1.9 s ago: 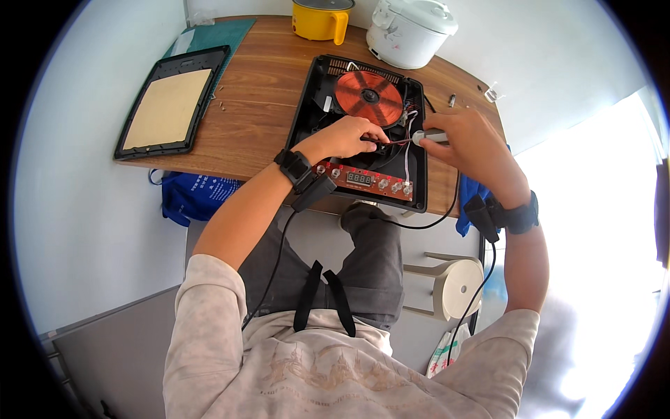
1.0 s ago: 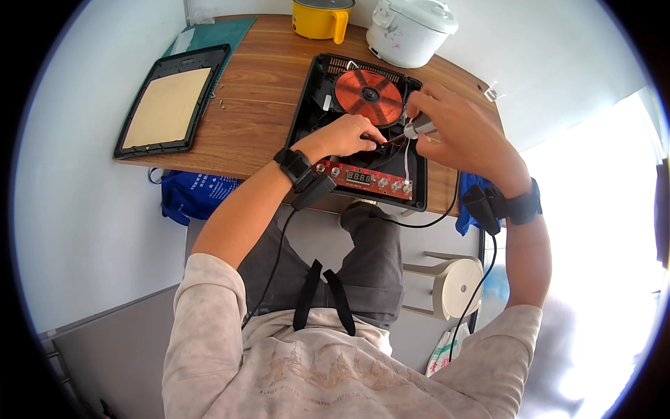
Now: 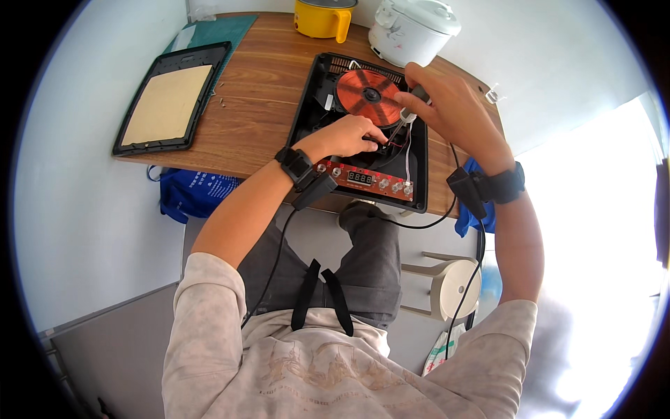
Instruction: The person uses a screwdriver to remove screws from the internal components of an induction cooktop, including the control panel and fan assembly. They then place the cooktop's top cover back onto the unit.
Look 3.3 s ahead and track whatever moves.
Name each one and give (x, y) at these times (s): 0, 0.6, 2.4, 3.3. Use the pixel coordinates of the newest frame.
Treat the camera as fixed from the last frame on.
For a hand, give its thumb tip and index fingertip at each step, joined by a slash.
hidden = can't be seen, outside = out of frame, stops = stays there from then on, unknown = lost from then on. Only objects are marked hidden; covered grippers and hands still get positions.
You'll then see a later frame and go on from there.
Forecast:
gray-handled screwdriver: (408, 114) (408, 114) (407, 113) (425, 122)
right hand: (405, 99)/(414, 81) (413, 106)/(417, 91) (406, 94)/(420, 85) (433, 119)/(440, 102)

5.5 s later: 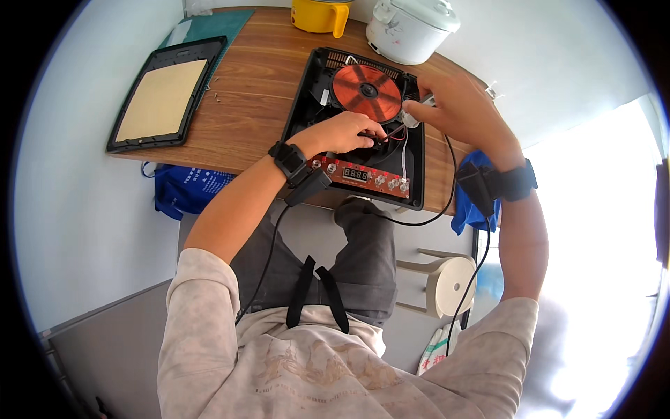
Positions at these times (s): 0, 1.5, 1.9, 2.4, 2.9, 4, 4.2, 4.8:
right hand: (419, 102)/(432, 99) (407, 95)/(413, 82) (425, 99)/(418, 83) (426, 96)/(427, 84) (420, 90)/(437, 94) (418, 91)/(423, 81) (419, 100)/(422, 84) (405, 104)/(423, 93)

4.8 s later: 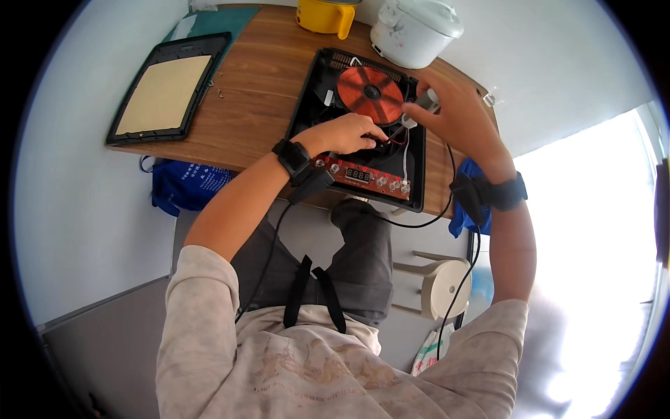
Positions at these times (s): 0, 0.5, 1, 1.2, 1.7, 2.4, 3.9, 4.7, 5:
gray-handled screwdriver: (410, 119) (431, 135) (431, 136) (429, 141) (420, 135) (414, 129) (405, 121) (429, 132) (432, 136)
right hand: (409, 108)/(427, 98) (441, 128)/(451, 123) (443, 130)/(452, 124) (439, 134)/(450, 130) (431, 141)/(431, 125) (414, 118)/(429, 116) (397, 104)/(421, 94) (438, 128)/(451, 122) (443, 132)/(455, 129)

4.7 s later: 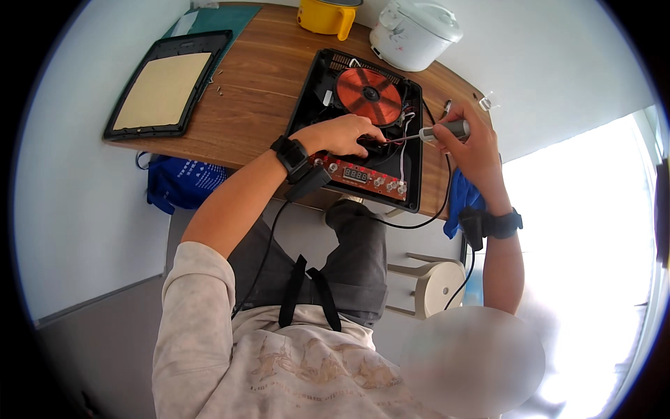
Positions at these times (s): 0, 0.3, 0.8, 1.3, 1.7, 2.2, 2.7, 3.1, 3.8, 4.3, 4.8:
gray-handled screwdriver: (427, 134) (430, 137) (432, 141) (423, 140) (422, 142) (452, 159) (431, 163) stops
left hand: (364, 157)/(383, 142) (363, 156)/(382, 141) (365, 158)/(384, 143) (364, 159)/(384, 144) (364, 158)/(385, 143) (362, 150)/(382, 132) (315, 134)/(329, 114) (318, 136)/(328, 121) (311, 127)/(321, 119) (308, 121)/(313, 119) (234, 109)/(237, 103)
right hand: (436, 129)/(449, 124) (441, 134)/(452, 131) (441, 140)/(453, 134) (433, 147)/(435, 135) (426, 130)/(438, 136) (473, 163)/(462, 171) (436, 177)/(439, 162) (434, 174)/(435, 161) (433, 175)/(434, 163) (440, 177)/(438, 164) (441, 178)/(436, 166)

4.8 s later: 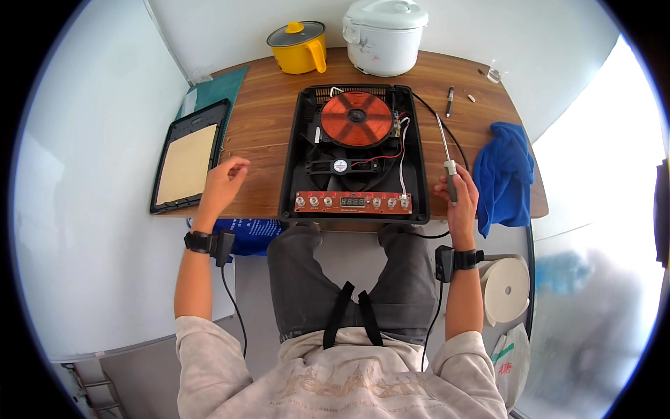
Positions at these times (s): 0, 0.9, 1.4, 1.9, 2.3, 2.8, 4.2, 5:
left hand: (245, 170)/(246, 163) (231, 171)/(230, 163) (233, 163)/(227, 153) (228, 162)/(226, 154) (229, 158)/(231, 152) (220, 160)/(224, 159) (320, 115)/(317, 117) (315, 111)/(314, 112)

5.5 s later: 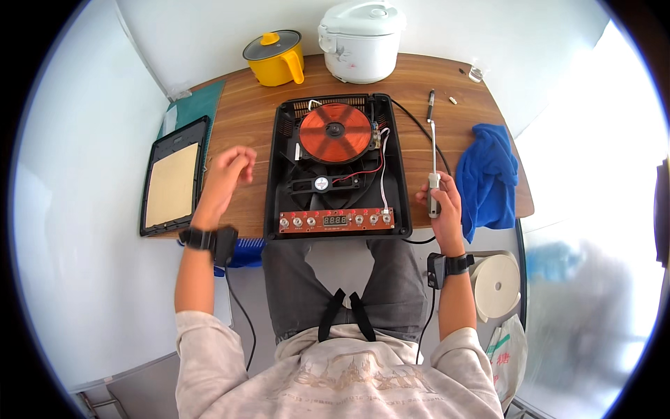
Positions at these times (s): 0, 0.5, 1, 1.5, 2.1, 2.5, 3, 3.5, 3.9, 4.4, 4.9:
gray-handled screwdriver: (433, 175) (429, 171) (400, 136) (396, 167) (387, 217) (443, 166) (432, 185) (439, 178) (388, 141) stops
black induction cooktop base: (335, 164) (335, 164) (336, 165) (320, 189) (310, 182) (317, 172) (323, 176) (328, 174) stops
round copper induction coil: (335, 130) (335, 130) (335, 130) (335, 130) (335, 130) (335, 130) (335, 130) (335, 130) (351, 164) (340, 154) (343, 155)
left hand: (247, 158)/(253, 160) (246, 222)/(250, 231) (274, 225)/(267, 248) (275, 238)/(282, 257) (235, 201)/(236, 213) (239, 176)/(234, 189) (240, 170)/(237, 183) (246, 149)/(240, 154) (317, 170)/(304, 174) (300, 148)/(300, 154) (305, 152)/(300, 153)
right hand: (434, 188)/(433, 175) (410, 178)/(419, 186) (396, 148)/(402, 148) (386, 188)/(393, 182) (370, 228)/(375, 227) (433, 173)/(436, 170) (421, 198)/(424, 203) (424, 190)/(426, 191) (392, 160)/(390, 150) (384, 165)/(385, 151) (384, 167)/(388, 154)

